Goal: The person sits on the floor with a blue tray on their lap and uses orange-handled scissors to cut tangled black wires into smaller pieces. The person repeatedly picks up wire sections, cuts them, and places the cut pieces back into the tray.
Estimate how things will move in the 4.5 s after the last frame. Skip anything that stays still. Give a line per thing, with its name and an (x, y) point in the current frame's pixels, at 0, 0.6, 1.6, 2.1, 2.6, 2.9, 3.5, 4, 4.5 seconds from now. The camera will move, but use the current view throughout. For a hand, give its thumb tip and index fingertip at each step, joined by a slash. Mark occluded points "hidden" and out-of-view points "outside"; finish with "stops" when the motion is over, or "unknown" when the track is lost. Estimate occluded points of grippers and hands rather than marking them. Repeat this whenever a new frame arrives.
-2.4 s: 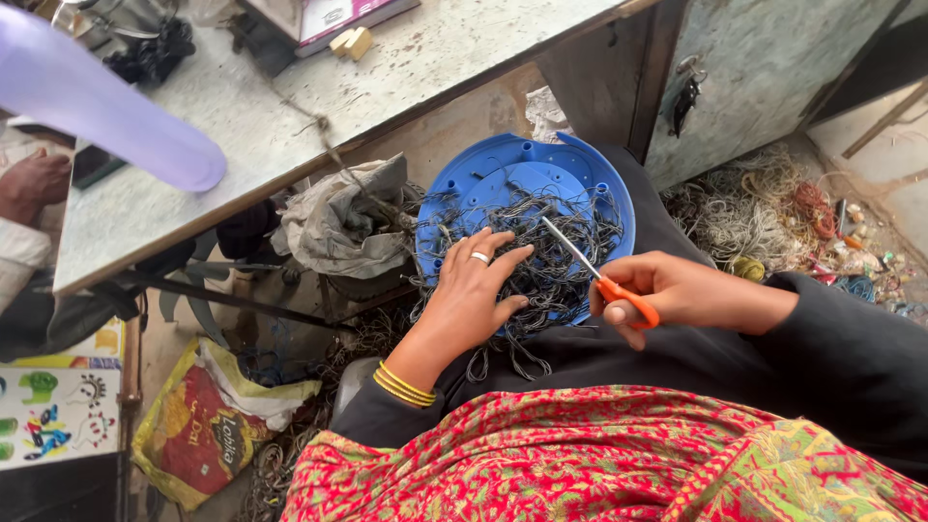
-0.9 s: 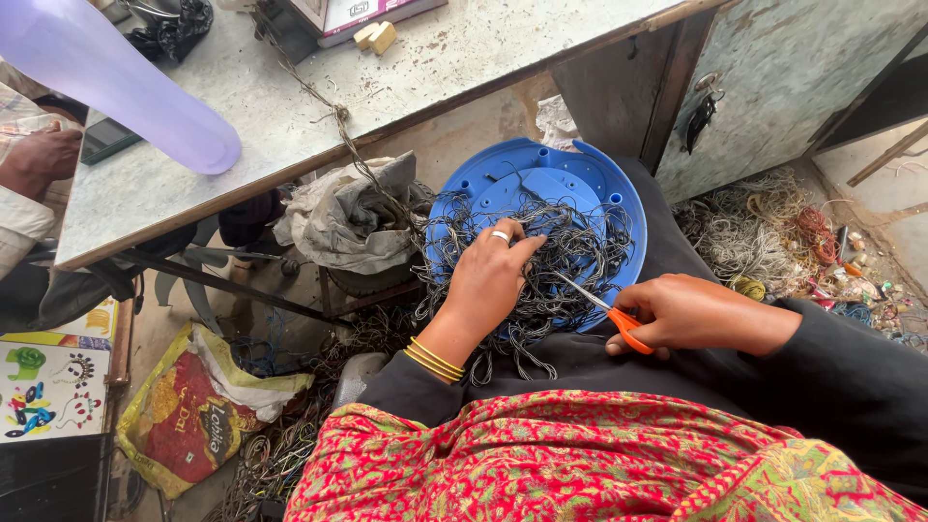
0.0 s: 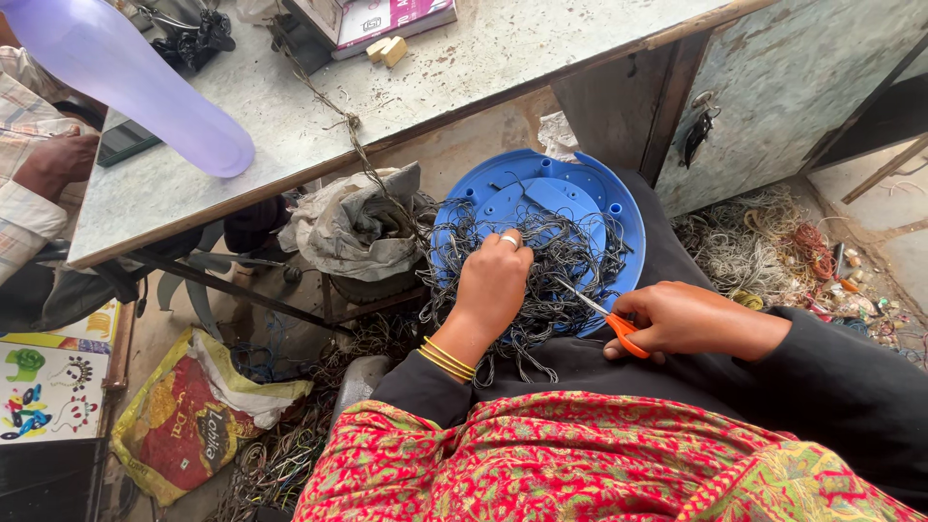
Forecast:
orange-handled scissors: (609, 316) (599, 311) (572, 289) (570, 289) (571, 289) (571, 289) (602, 285) (623, 279) (592, 329)
left hand: (519, 265)/(523, 263) (519, 244)/(516, 240) (508, 245)/(508, 237) (522, 257)/(522, 250) (525, 258)/(527, 252) (529, 262)/(531, 256) (424, 216)/(429, 197) (479, 168)/(486, 144) (445, 275)/(437, 256)
right hand: (603, 356)/(634, 342) (597, 348)/(621, 337) (591, 278)/(568, 331) (585, 274)/(557, 331) (590, 277)/(555, 330) (588, 282)/(557, 332) (606, 299)/(597, 320) (628, 300)/(615, 318) (600, 364)/(606, 366)

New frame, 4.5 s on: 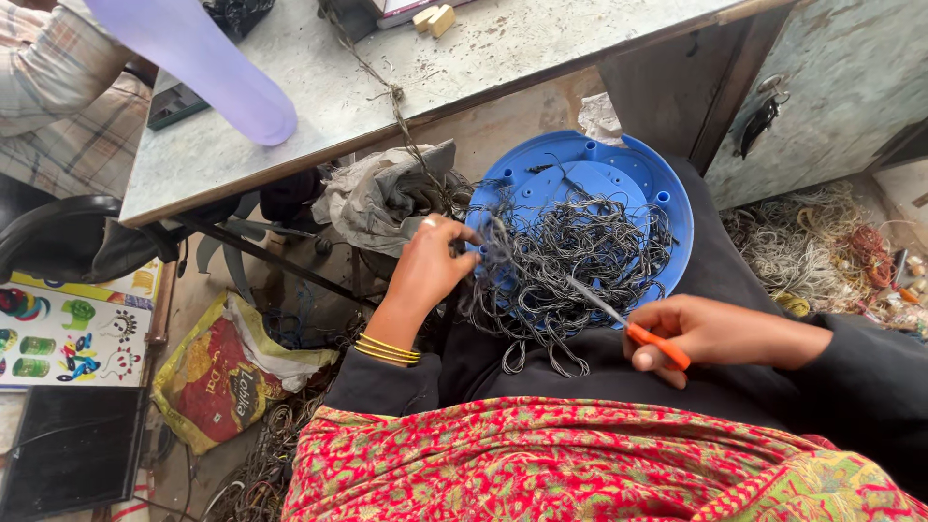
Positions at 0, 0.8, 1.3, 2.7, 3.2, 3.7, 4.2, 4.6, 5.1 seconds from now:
orange-handled scissors: (628, 326) (641, 289) (633, 301) (676, 237) (677, 234) (677, 237) (658, 274) (661, 283) (672, 307)
tangled black wires: (563, 264) (572, 262) (590, 251) (585, 236) (594, 235) (586, 234) (563, 242) stops
left hand: (478, 260)/(471, 240) (496, 275)/(509, 214) (546, 272)/(543, 197) (425, 212)/(431, 175) (539, 281)/(528, 224) (579, 319)/(603, 287) (575, 298)/(575, 290) (556, 326)/(558, 323) (538, 283)/(553, 272)
right hand: (634, 362)/(639, 364) (642, 311)/(642, 325) (632, 324)/(633, 335) (678, 234)/(655, 264) (684, 225)/(658, 255) (685, 224)/(655, 257) (690, 253)/(634, 318) (722, 262)/(648, 335) (700, 342)/(660, 339)

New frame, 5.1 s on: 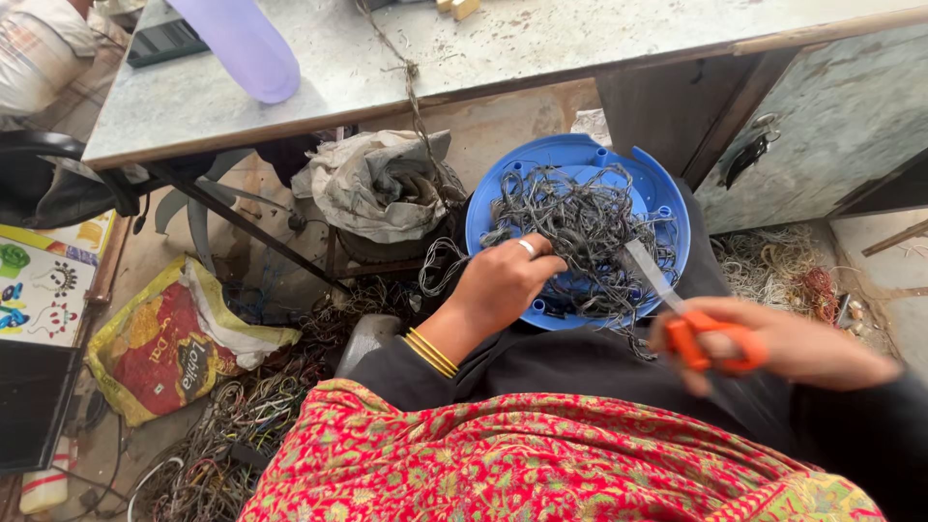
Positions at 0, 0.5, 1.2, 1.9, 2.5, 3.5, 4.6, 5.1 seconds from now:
orange-handled scissors: (682, 310) (599, 308) (596, 296) (604, 326) (601, 359) (604, 298) (647, 315) (617, 305)
left hand: (547, 274)/(564, 265) (546, 248)/(547, 236) (560, 261)/(564, 254) (473, 202)/(486, 198) (588, 305)/(574, 279) (521, 203)/(522, 189) (558, 327)/(563, 319) (549, 256)/(545, 248)
right hand: (713, 345)/(661, 341) (621, 318)/(587, 344) (621, 306)/(575, 327) (603, 360)/(592, 360) (601, 403)/(599, 351) (594, 333)/(624, 326) (664, 337)/(645, 351) (653, 300)/(607, 351)

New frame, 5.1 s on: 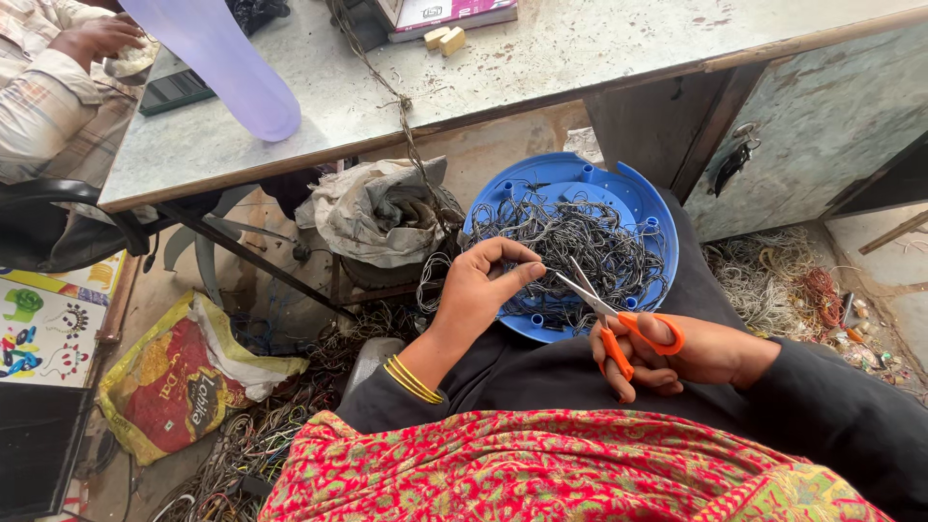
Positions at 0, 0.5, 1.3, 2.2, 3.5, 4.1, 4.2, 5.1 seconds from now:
orange-handled scissors: (609, 315) (606, 314) (601, 319) (594, 327) (604, 319) (603, 316) (604, 308) (651, 238)
tangled black wires: (560, 249) (562, 246) (566, 248) (580, 249) (573, 250) (574, 247) (575, 246) (552, 242)
left hand: (541, 270)/(537, 263) (562, 290)/(561, 284) (512, 247)/(508, 282) (518, 255)/(521, 245) (557, 290)/(561, 278) (557, 286)/(563, 275) (558, 284)/(562, 274) (569, 312)/(572, 306)
right hand: (641, 307)/(603, 360) (640, 319)/(596, 352) (608, 321)/(594, 351) (632, 335)/(590, 365) (637, 316)/(594, 361) (627, 316)/(594, 352) (616, 314)/(598, 345) (623, 262)/(623, 245)

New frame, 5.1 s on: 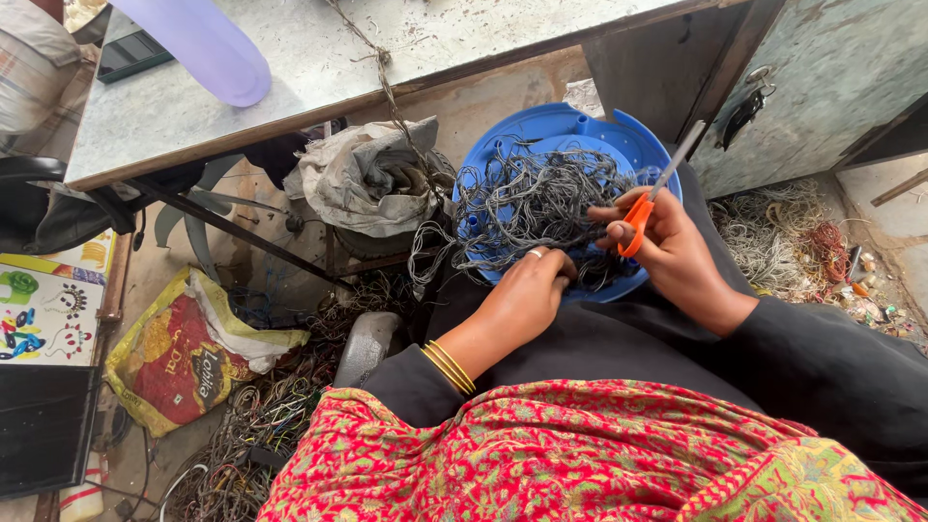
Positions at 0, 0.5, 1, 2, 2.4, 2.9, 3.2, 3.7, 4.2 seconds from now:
orange-handled scissors: (648, 200) (662, 200) (580, 274) (581, 273) (585, 279) (583, 274) (596, 259) (617, 234) (612, 254)
tangled black wires: (544, 207) (551, 207) (561, 211) (575, 212) (580, 213) (576, 212) (576, 221) (565, 213) (576, 228)
left hand: (562, 281)/(565, 274) (564, 292)/(581, 276) (494, 234)/(473, 221) (507, 218)/(514, 227) (522, 233)/(524, 239) (536, 248)/(536, 252) (532, 240)/(532, 234) (575, 294)/(568, 279) (536, 248)/(533, 257)
right hand: (618, 227)/(619, 208) (630, 227)/(631, 207) (579, 325)/(565, 294) (598, 295)/(568, 301) (608, 294)/(574, 316) (609, 288)/(571, 309) (594, 274)/(580, 287) (608, 255)/(595, 256) (606, 294)/(593, 274)

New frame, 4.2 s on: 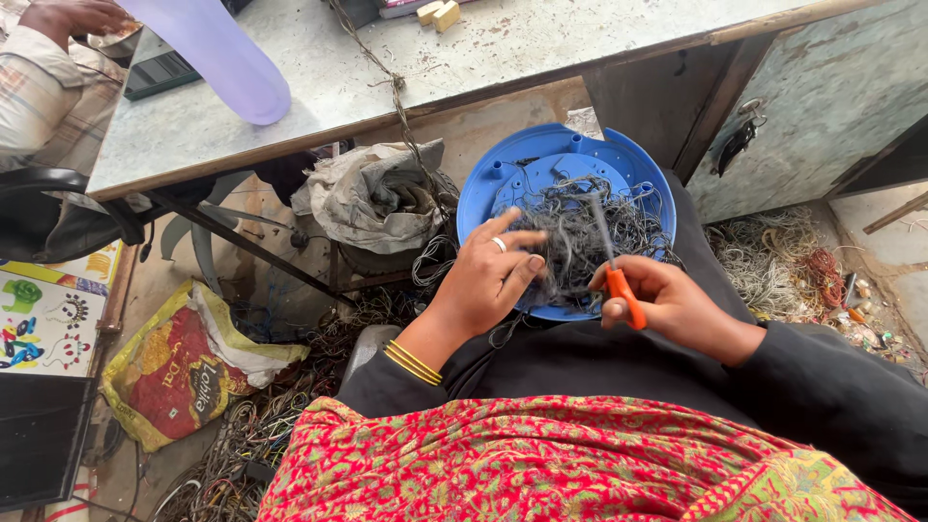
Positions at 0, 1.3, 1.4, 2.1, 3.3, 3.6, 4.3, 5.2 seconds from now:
orange-handled scissors: (613, 270) (616, 285) (619, 279) (635, 251) (660, 267) (651, 287) (598, 270) (624, 248)
tangled black wires: (580, 244) (569, 250) (571, 251) (562, 249) (568, 233) (562, 235) stops
left hand: (541, 262)/(538, 271) (514, 275)/(514, 248) (519, 277)/(513, 256) (491, 231)/(487, 196) (526, 265)/(523, 257) (521, 249)/(516, 238) (511, 255)/(523, 240) (506, 260)/(517, 240)
right hand: (608, 308)/(596, 289) (611, 319)/(619, 305) (615, 313)/(623, 296) (625, 285)/(640, 261) (647, 302)/(677, 292) (651, 330)/(664, 289) (590, 296)/(594, 294) (615, 267)/(622, 277)

